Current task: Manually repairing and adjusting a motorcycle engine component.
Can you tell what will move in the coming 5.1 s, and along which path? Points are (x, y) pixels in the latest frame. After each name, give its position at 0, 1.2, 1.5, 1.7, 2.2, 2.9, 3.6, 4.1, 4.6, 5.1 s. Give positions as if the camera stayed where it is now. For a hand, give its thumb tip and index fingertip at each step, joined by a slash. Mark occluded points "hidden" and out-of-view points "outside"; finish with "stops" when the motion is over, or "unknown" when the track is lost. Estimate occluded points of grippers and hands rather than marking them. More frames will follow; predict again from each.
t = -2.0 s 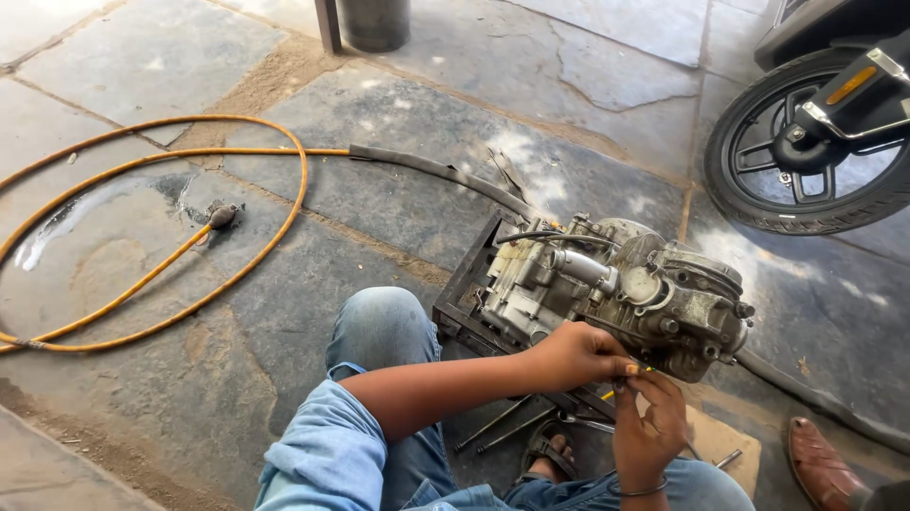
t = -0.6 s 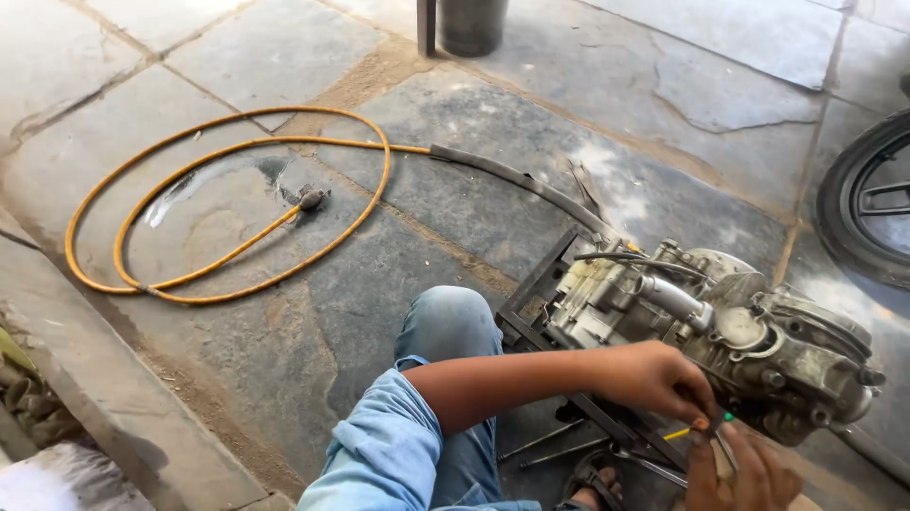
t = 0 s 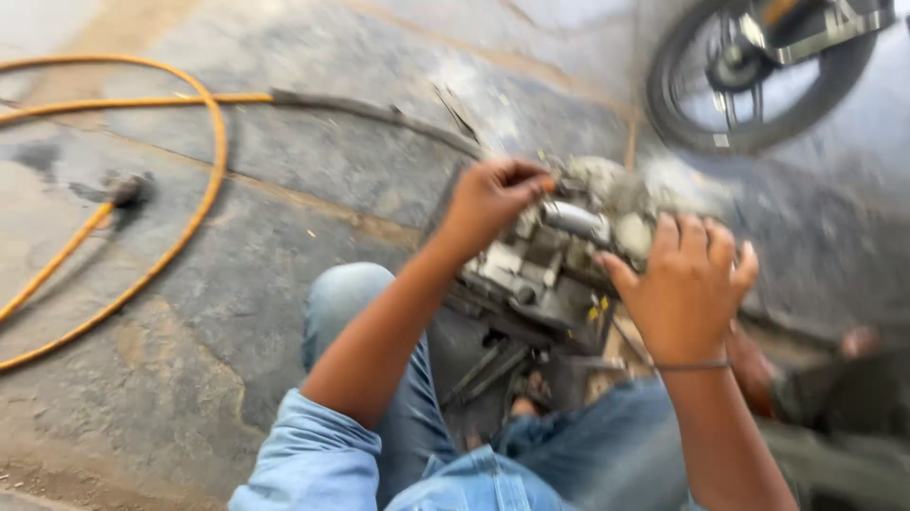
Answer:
left hand: (546, 186)/(546, 177) (575, 232)/(572, 221) (575, 234)/(573, 223) (572, 232)/(570, 221) (574, 233)/(568, 222) (574, 239)/(570, 228) (580, 241)/(575, 230) (579, 246)/(576, 237) (588, 245)/(588, 232) (589, 244)/(590, 229)
right hand: (605, 261)/(666, 229) (626, 252)/(641, 203) (626, 251)/(642, 201) (626, 253)/(643, 201) (625, 267)/(642, 203) (635, 264)/(641, 201) (633, 262)/(641, 202) (632, 260)/(639, 199) (628, 263)/(633, 200) (627, 262)/(631, 203)

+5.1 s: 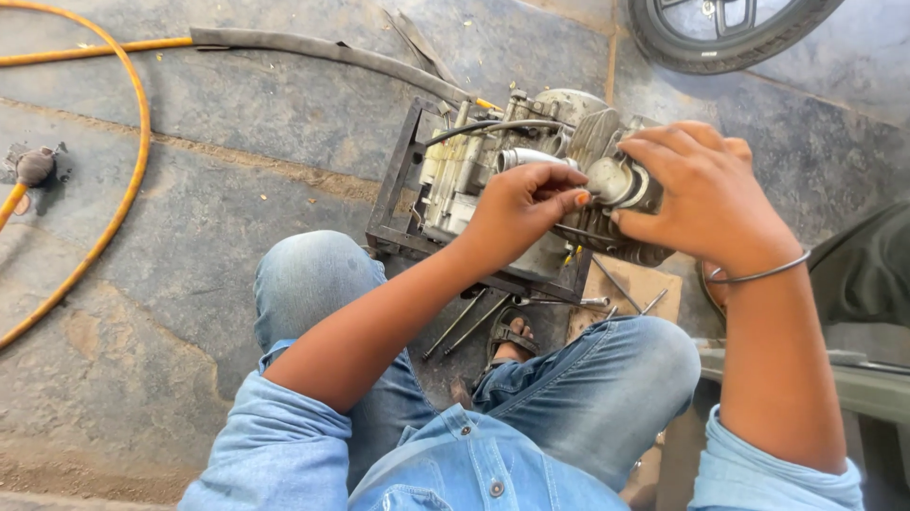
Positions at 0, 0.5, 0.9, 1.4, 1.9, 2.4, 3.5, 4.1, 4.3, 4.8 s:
small metal bolt: (587, 190) (586, 193) (587, 197) (594, 211) (599, 217) hidden hidden hidden hidden hidden
left hand: (581, 199)/(582, 181) (578, 198)/(578, 181) (578, 202)/(579, 185) (584, 217)/(583, 198) (589, 221)/(593, 205) (586, 237)/(613, 211) (587, 233)/(591, 206) (595, 220)/(587, 206) (594, 233)/(610, 219) (578, 237)/(603, 220)
right hand: (626, 216)/(629, 147) (610, 223)/(620, 160) (628, 222)/(632, 161) (625, 224)/(624, 160) (626, 227)/(624, 162) (626, 223)/(619, 160) (624, 223)/(618, 156) (626, 224)/(621, 155) (621, 223)/(620, 157) (614, 221)/(616, 163)

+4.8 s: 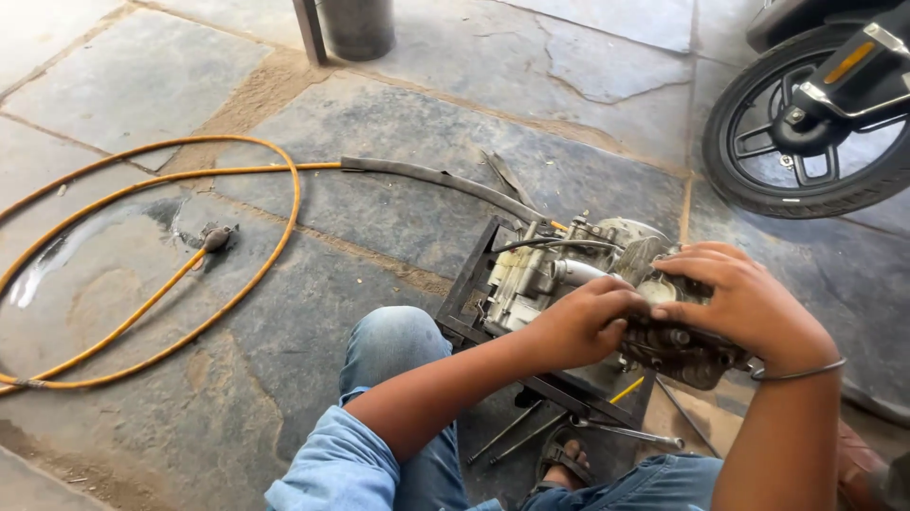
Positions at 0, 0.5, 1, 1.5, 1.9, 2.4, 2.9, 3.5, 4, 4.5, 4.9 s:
left hand: (621, 325)/(643, 312) (625, 322)/(636, 302) (630, 325)/(637, 310) (634, 337)/(644, 321) (625, 328)/(623, 313) (624, 330)/(622, 313) (634, 320)/(615, 313) (631, 323)/(614, 312) (633, 315)/(621, 309) (623, 328)/(630, 307) (628, 320)/(619, 307)
right hand: (657, 317)/(660, 267) (653, 311)/(656, 266) (657, 297)/(659, 267) (657, 298)/(658, 270) (654, 297)/(655, 268) (656, 295)/(658, 266) (655, 294)/(657, 264) (655, 289)/(656, 261) (660, 293)/(661, 262) (659, 293)/(662, 265) (658, 280)/(661, 261)

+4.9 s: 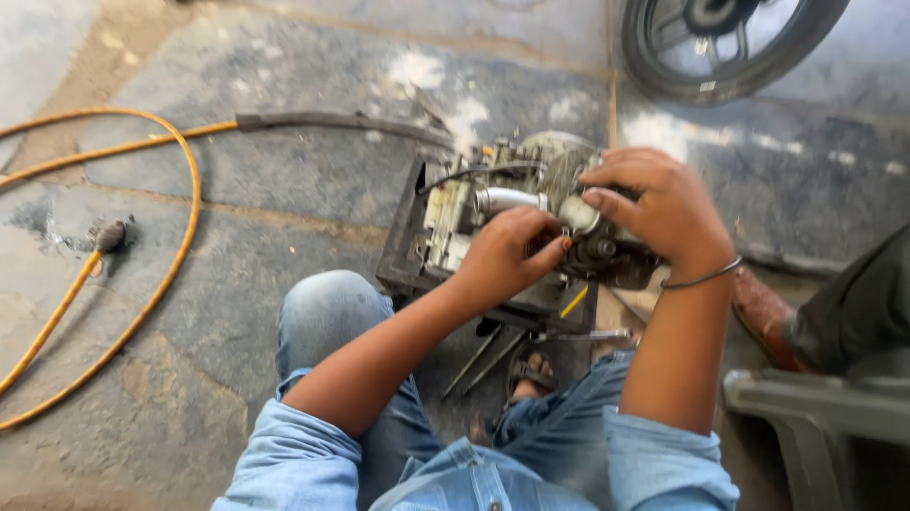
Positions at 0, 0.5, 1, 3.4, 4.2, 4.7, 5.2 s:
silver double-ended ring spanner: hidden hidden hidden (610, 458) (662, 349) (487, 258) (489, 263)
right hand: (586, 200)/(587, 179) (588, 210)/(590, 191) (583, 209)/(593, 191) (595, 470)/(607, 479) (716, 308)/(717, 296) (466, 324)/(449, 316) (433, 340)/(427, 336)

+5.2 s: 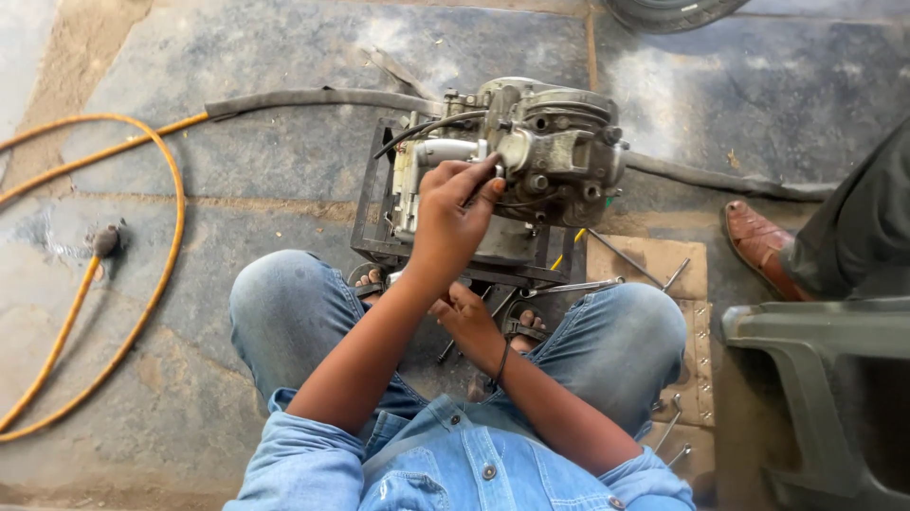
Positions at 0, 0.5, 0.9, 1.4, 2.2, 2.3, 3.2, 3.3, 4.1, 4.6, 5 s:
silver double-ended ring spanner: (466, 213) (460, 204) (455, 197) (452, 272) (468, 217) (471, 216) (478, 174) (511, 200) (746, 388) (615, 363) (615, 363)
left hand: (502, 183)/(497, 155) (494, 188)/(503, 157) (446, 152)/(442, 120) (392, 224)/(375, 225) (464, 237)/(463, 199) (468, 241)/(468, 200) (451, 192)/(480, 157) (449, 191)/(455, 161) (444, 285)/(424, 238) (451, 278)/(443, 246) (464, 281)/(458, 261)
right hand: (434, 299)/(430, 296) (429, 305)/(424, 302) (438, 300)/(433, 293) (492, 299)/(486, 286) (473, 275)/(476, 263) (472, 276)/(473, 266) (452, 287)/(458, 265) (455, 284)/(460, 264) (729, 353)/(726, 348) (616, 391)/(623, 387) (613, 403)/(613, 414)

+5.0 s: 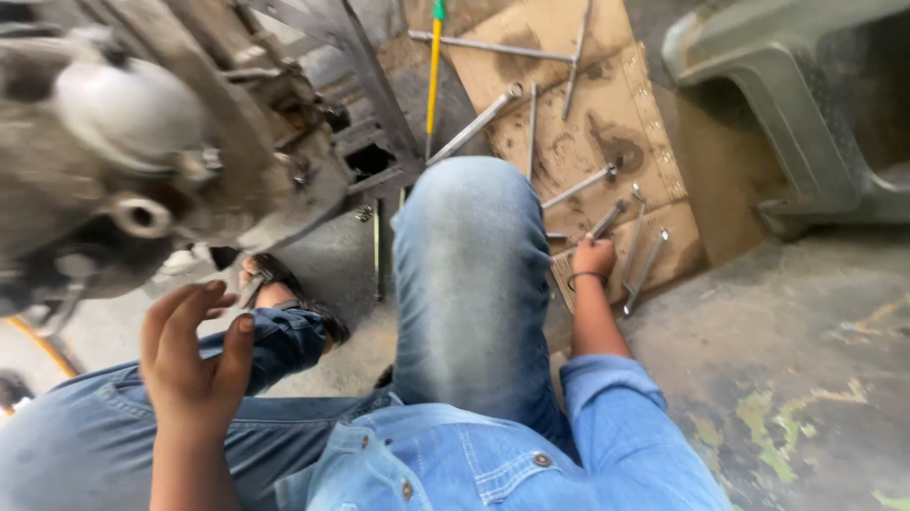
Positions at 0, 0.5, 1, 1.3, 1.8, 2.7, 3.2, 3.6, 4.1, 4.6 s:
flat open-ended spanner: (604, 224) (669, 203) outside outside (216, 293) outside outside (130, 257) outside outside
left hand: (232, 309)/(207, 288) (21, 247)/outside (1, 200)/outside outside (9, 206)/outside (26, 198)/outside (13, 198)/outside outside/(4, 175) (11, 210)/outside (26, 202)/outside
right hand: (586, 234)/(590, 244) (662, 209)/(669, 207) outside outside (233, 301)/(249, 290) outside outside (175, 296)/(141, 255) outside outside

